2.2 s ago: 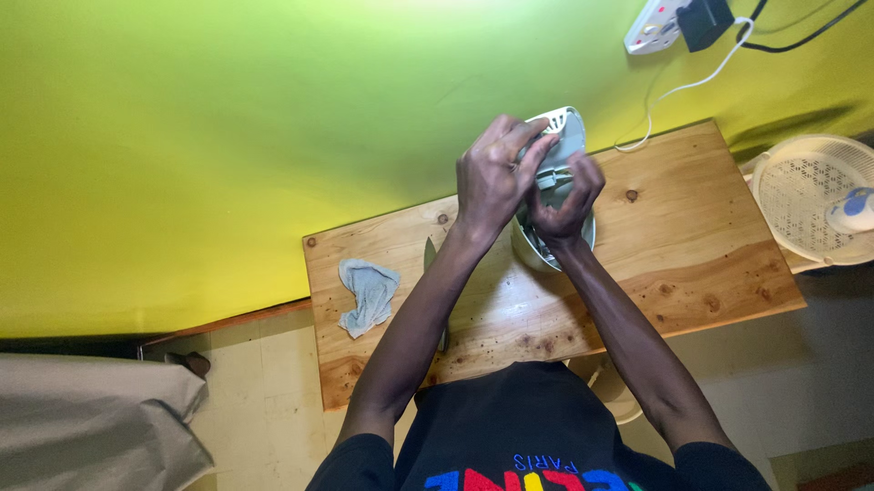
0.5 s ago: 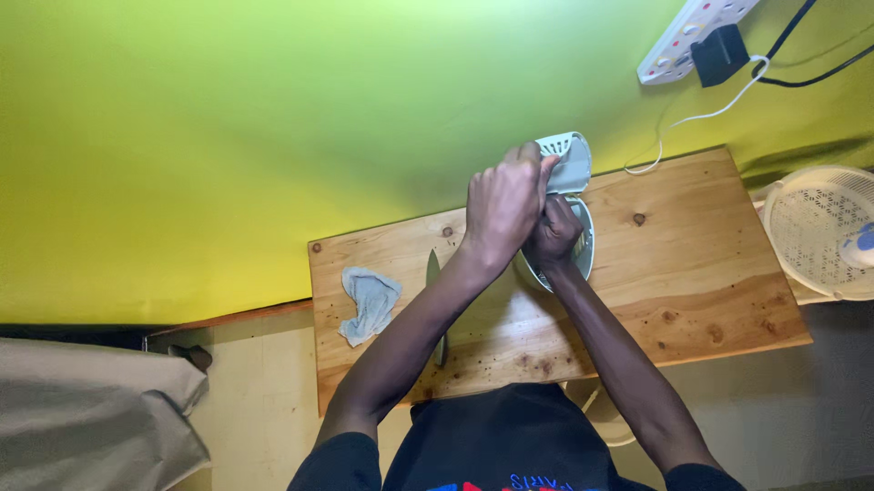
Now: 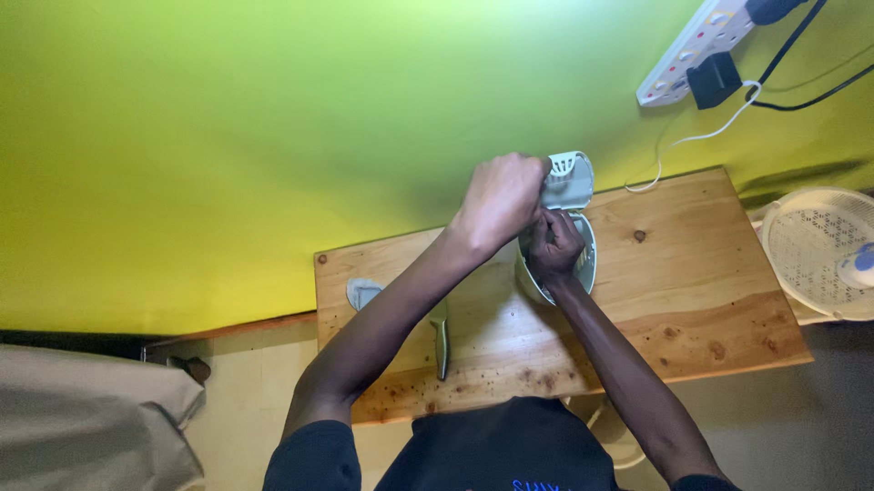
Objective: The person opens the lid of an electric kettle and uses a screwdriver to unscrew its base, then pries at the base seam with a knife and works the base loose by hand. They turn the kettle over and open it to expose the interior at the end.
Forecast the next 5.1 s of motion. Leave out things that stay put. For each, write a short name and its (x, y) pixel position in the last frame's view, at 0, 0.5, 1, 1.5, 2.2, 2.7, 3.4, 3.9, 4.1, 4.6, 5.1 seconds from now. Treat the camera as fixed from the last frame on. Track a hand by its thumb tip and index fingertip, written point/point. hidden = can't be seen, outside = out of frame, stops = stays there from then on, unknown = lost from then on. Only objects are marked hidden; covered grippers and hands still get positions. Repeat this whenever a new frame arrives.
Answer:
pale green electric kettle: (560, 236) (580, 241) (598, 235) (608, 239) (593, 231) (586, 228) (577, 240) (577, 227) (581, 230) (575, 243) (570, 234)
left hand: (536, 187)/(536, 184) (578, 187)/(551, 191) (566, 192)/(582, 179) (576, 224)/(579, 210) (581, 197)/(557, 205) (553, 191)/(552, 190) (555, 227)/(543, 219) (551, 202)/(549, 199) (564, 206)/(558, 208) (568, 215)/(547, 210) (548, 202)/(537, 200)
right hand: (539, 213)/(538, 210) (591, 202)/(617, 182) (589, 191)/(613, 188) (597, 192)/(617, 188) (581, 189)/(602, 185) (578, 187)/(600, 183) (568, 195)/(591, 188) (567, 183)/(590, 175) (571, 188)/(592, 176) (567, 196)/(588, 186) (553, 187)/(578, 177)

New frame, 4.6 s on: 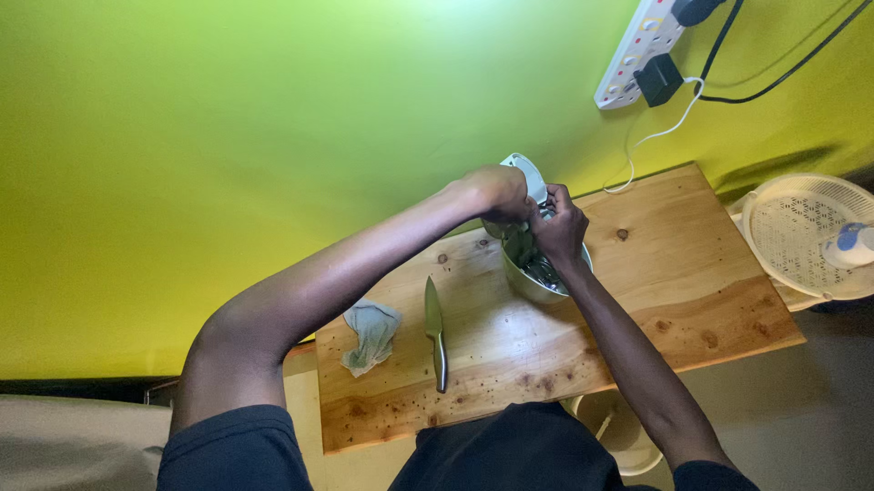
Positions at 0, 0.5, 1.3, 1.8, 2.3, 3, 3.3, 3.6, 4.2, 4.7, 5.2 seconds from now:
pale green electric kettle: (537, 240) (531, 235) (533, 237) (523, 237) (521, 228) (532, 230) (530, 234) (530, 234) (531, 227) (530, 232) (516, 242)
left hand: (525, 213)/(507, 211) (507, 204)/(498, 204) (518, 222)/(510, 213) (507, 218)/(499, 211) (493, 211)/(492, 200) (504, 209)/(498, 209) (502, 229)/(500, 218) (519, 220)/(513, 212) (517, 202)/(514, 199) (508, 231)/(497, 225) (434, 232)/(436, 228)
right hand: (522, 196)/(543, 186) (509, 190)/(533, 179) (517, 193)/(536, 183) (502, 191)/(522, 182) (501, 186)/(522, 175) (515, 190)/(533, 178) (516, 193)/(533, 181) (506, 199)/(530, 182) (516, 191)/(534, 174) (519, 191)/(537, 186) (533, 213)/(555, 218)

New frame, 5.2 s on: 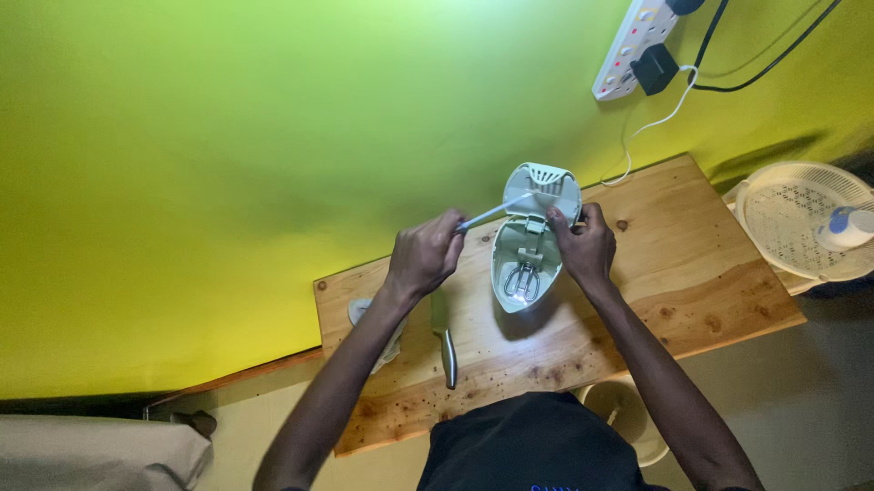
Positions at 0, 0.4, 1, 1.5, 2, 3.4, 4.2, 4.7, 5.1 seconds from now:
thin clear-handled screwdriver: (478, 220) (439, 252) (450, 250) (453, 258) (456, 261) (502, 250) (489, 185) stops
left hand: (455, 235)/(457, 231) (439, 265)/(435, 263) (440, 257)/(440, 253) (441, 262)/(440, 254) (448, 264)/(447, 260) (515, 260)/(513, 264) (534, 209)/(511, 193) (533, 203)/(508, 197) (533, 200)/(507, 197)
right hand: (550, 213)/(570, 217) (551, 237)/(570, 227) (579, 265)/(593, 253) (568, 252)/(582, 240) (571, 248)/(583, 236) (529, 280)/(526, 269) (543, 271)/(541, 267) (564, 222)/(563, 215) (564, 218)/(561, 212)

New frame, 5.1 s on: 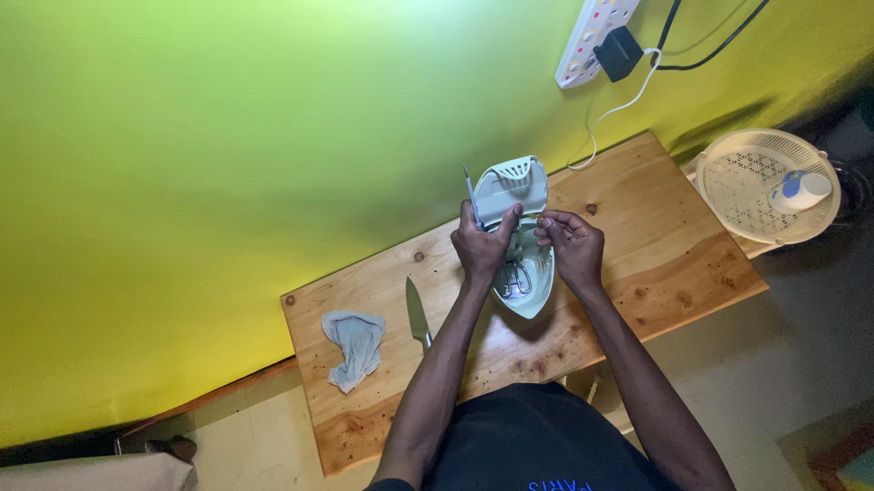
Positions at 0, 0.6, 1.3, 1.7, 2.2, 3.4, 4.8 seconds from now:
thin clear-handled screwdriver: (472, 200) (474, 199) (473, 202) (472, 203) (475, 204) (479, 195) (499, 265)
left hand: (517, 208)/(490, 205) (517, 204)/(486, 203) (514, 206)/(483, 201) (513, 208)/(482, 204) (517, 210)/(485, 203) (514, 229)/(469, 189) (480, 279)/(481, 265)
right hand: (547, 220)/(543, 213) (542, 219)/(541, 214) (535, 216)/(545, 212) (534, 217)/(545, 205) (539, 217)/(547, 202) (541, 250)/(544, 219) (532, 243)/(542, 230)

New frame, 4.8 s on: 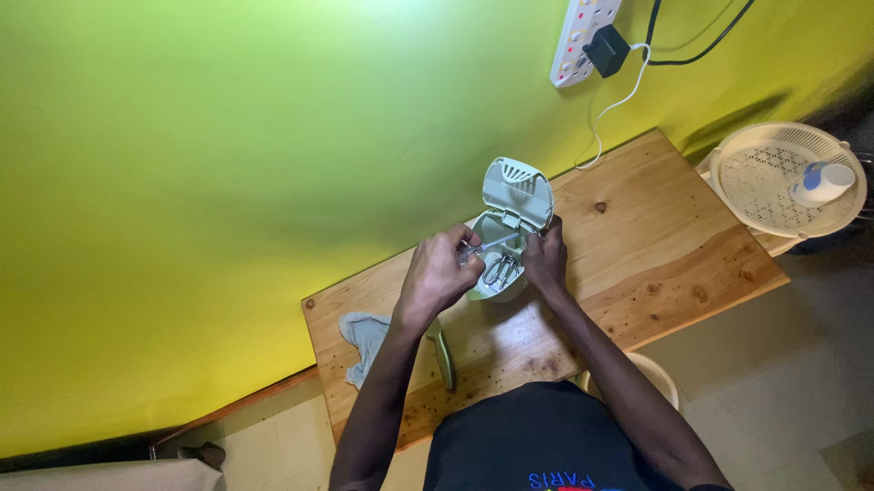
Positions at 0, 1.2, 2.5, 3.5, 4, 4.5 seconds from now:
thin clear-handled screwdriver: (489, 244) (511, 228) hidden hidden (471, 207) (524, 194)
left hand: (470, 258)/(472, 246) (511, 227)/(503, 223) (550, 203)/(550, 207) (537, 218)/(556, 201) (483, 219)/(484, 208) (536, 201)/(524, 188)
right hand: (530, 231)/(540, 219) (531, 238)/(535, 232) (530, 238)/(535, 238) (520, 242)/(534, 234) (507, 233)/(507, 217) (521, 222)/(519, 206)

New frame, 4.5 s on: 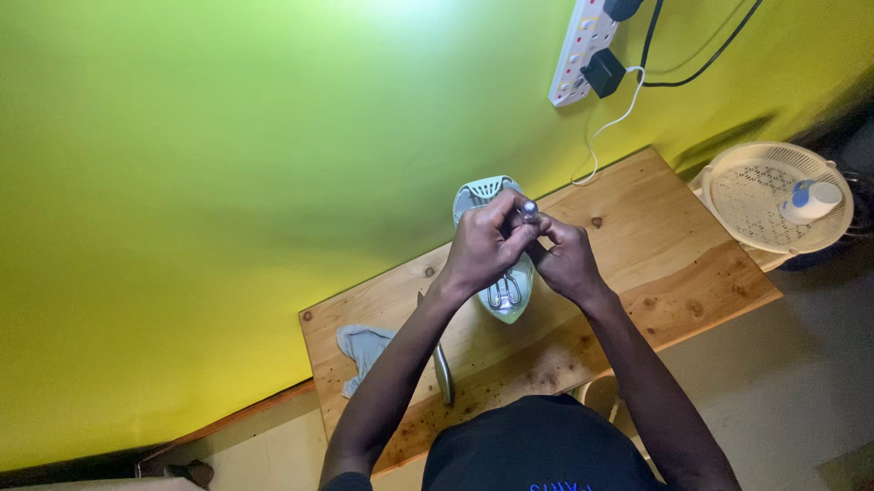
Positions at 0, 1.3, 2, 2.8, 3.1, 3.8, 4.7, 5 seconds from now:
pale green electric kettle: (498, 256) (497, 249) (493, 247) (494, 247) (493, 248) (504, 252) (518, 252) (520, 252)
thin clear-handled screwdriver: (529, 213) (557, 172) (537, 190) (530, 191) (520, 186) hidden hidden hidden
left hand: (541, 221)/(529, 207) (477, 222)/(464, 213) (477, 220)/(462, 212) (476, 221)/(461, 213) (476, 221)/(461, 213) (491, 180)/(458, 196) (526, 186)/(516, 188) (528, 191)/(505, 193)
right hand: (524, 240)/(522, 225) (551, 202)/(557, 181) (536, 185)/(545, 172) (527, 185)/(540, 174) (513, 183)/(524, 174) (498, 202)/(493, 193) (521, 214)/(530, 192) (530, 236)/(521, 218)

